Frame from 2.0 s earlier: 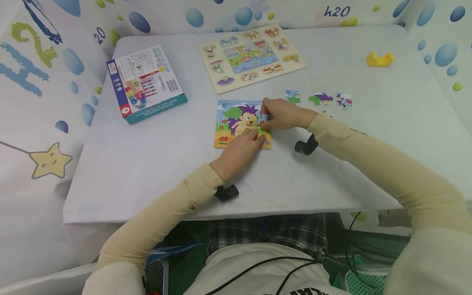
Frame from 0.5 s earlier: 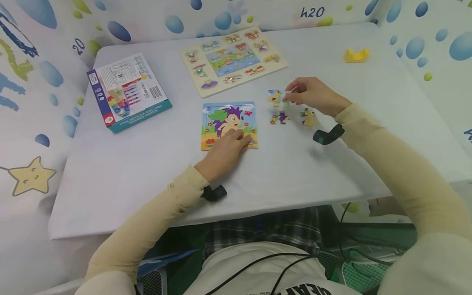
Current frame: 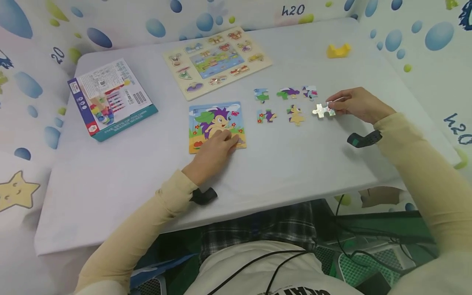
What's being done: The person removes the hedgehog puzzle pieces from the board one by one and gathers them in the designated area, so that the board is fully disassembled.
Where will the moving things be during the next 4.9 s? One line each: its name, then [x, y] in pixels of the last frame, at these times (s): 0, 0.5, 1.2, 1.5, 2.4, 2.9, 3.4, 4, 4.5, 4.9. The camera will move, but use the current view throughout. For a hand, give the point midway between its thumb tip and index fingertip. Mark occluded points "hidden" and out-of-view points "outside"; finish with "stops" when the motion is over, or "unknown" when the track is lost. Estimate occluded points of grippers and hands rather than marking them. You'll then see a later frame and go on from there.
corner puzzle piece with sand and purple stone: [240, 142] [240, 142] [240, 142] [240, 142] [233, 139] [231, 135] [287, 128] [330, 136] [329, 139] [327, 140]
left hand: [233, 143] [232, 143] [225, 145] [217, 145] stops
right hand: [319, 104] [315, 109] [293, 106] [245, 125] [225, 135] [226, 128] [283, 118] [324, 128] [321, 131] [258, 133]

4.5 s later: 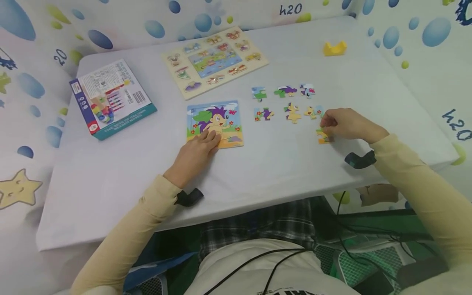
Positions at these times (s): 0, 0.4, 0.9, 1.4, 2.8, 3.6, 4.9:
puzzle piece with hedgehog belly: [221, 138] [221, 138] [214, 138] [215, 137] [288, 124] [295, 137] [293, 139]
left hand: [213, 143] [213, 142] [207, 144] [204, 143] [202, 142] [202, 143] [195, 136]
right hand: [317, 128] [255, 131] [212, 140] [212, 137] [288, 121] [294, 136] [196, 139]

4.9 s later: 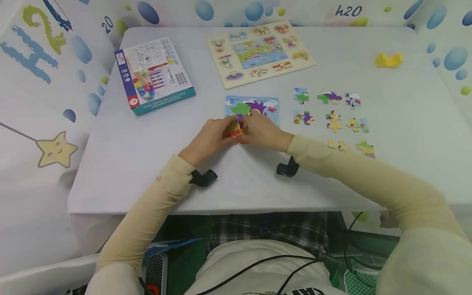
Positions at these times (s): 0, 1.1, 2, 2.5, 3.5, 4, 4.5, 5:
corner puzzle piece with red stone: [235, 130] [262, 129] [307, 145] [307, 145] [306, 146] [306, 147] stops
right hand: [233, 132] [256, 131] [305, 147] [305, 147] [296, 142] [273, 139] [320, 109] [350, 99]

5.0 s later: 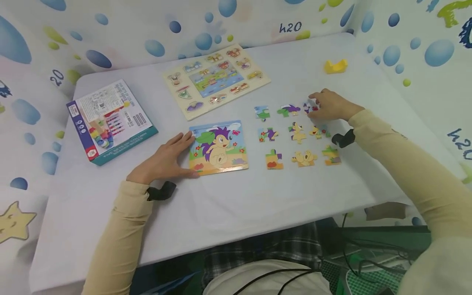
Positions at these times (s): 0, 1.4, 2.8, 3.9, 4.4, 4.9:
corner puzzle piece with sky and butterfly: [311, 107] [231, 130] stops
puzzle piece with purple spikes and leaves: [288, 110] [288, 110] [288, 110] [289, 112] [233, 118] [214, 130]
right hand: [303, 108] [224, 135] [226, 133] [282, 111] [230, 122] [210, 136]

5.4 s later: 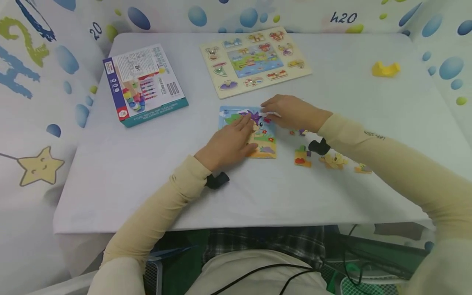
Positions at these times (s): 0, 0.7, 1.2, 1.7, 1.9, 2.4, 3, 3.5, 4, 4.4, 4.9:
corner puzzle piece with sky and treetop: [297, 104] [297, 104] [297, 104] [297, 104] [297, 104] [298, 105] [255, 113] [238, 117] stops
left hand: [251, 134] [248, 132] [248, 132] [244, 127] [229, 121] [216, 130] [224, 132] stops
right hand: [258, 116] [257, 126] [257, 125] [267, 112] [287, 103] [290, 109] [247, 117] [230, 125] [236, 124] [264, 114] [296, 132]

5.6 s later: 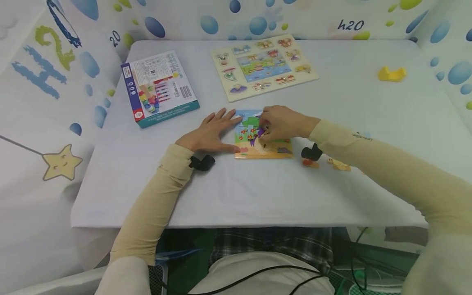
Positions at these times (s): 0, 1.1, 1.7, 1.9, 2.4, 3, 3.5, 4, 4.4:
puzzle piece with hedgehog face: [337, 130] [337, 130] [337, 130] [337, 130] [339, 133] [342, 136] [341, 136] [322, 129] [278, 131]
right hand: [256, 134] [240, 137] [239, 136] [239, 137] [268, 121] [335, 135] [332, 136] [314, 129] [271, 131]

